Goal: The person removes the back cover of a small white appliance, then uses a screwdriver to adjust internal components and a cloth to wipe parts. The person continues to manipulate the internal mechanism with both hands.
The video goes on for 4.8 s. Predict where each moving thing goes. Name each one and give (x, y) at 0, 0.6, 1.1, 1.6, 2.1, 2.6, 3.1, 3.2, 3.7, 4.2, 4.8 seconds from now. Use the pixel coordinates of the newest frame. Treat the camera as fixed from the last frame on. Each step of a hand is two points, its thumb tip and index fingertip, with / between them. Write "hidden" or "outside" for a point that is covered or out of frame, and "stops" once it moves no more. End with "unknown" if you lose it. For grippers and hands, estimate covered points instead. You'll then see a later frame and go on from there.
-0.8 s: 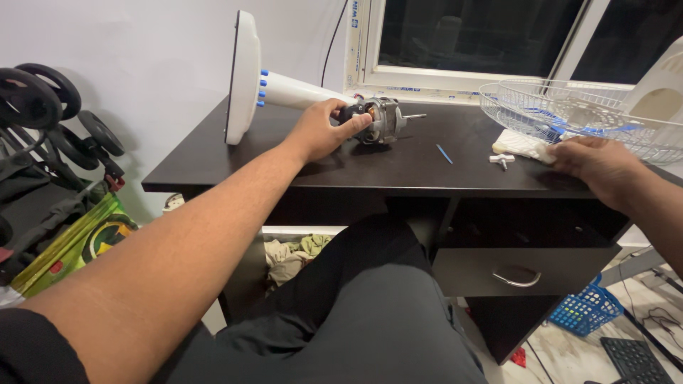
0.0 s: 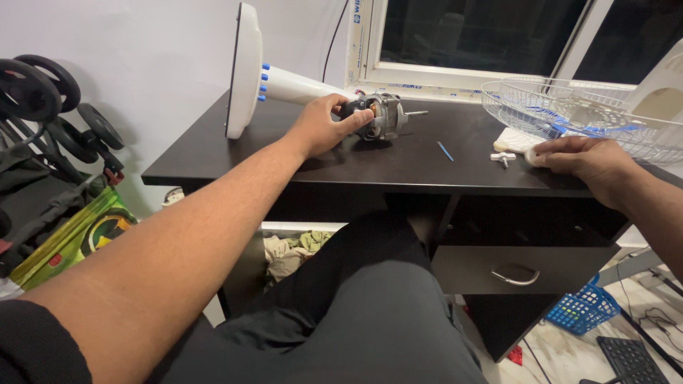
right hand: (539, 162)/(537, 156) (540, 161)/(540, 150) (545, 156)/(546, 155) (536, 156)/(538, 154) (540, 153)/(540, 154) stops

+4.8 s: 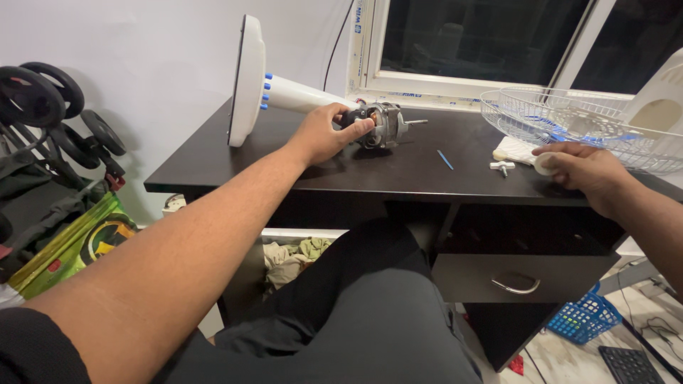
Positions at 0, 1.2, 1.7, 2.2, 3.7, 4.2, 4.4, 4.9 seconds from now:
small round white plastic gear: (545, 164) (535, 167) (537, 167) (530, 164) (523, 167) stops
right hand: (545, 162)/(536, 159) (538, 163)/(542, 163) (535, 165)/(533, 163) (536, 165)/(537, 162) (587, 147)/(570, 153) (603, 180)/(605, 180) (600, 180)/(601, 173) (596, 180)/(595, 171)

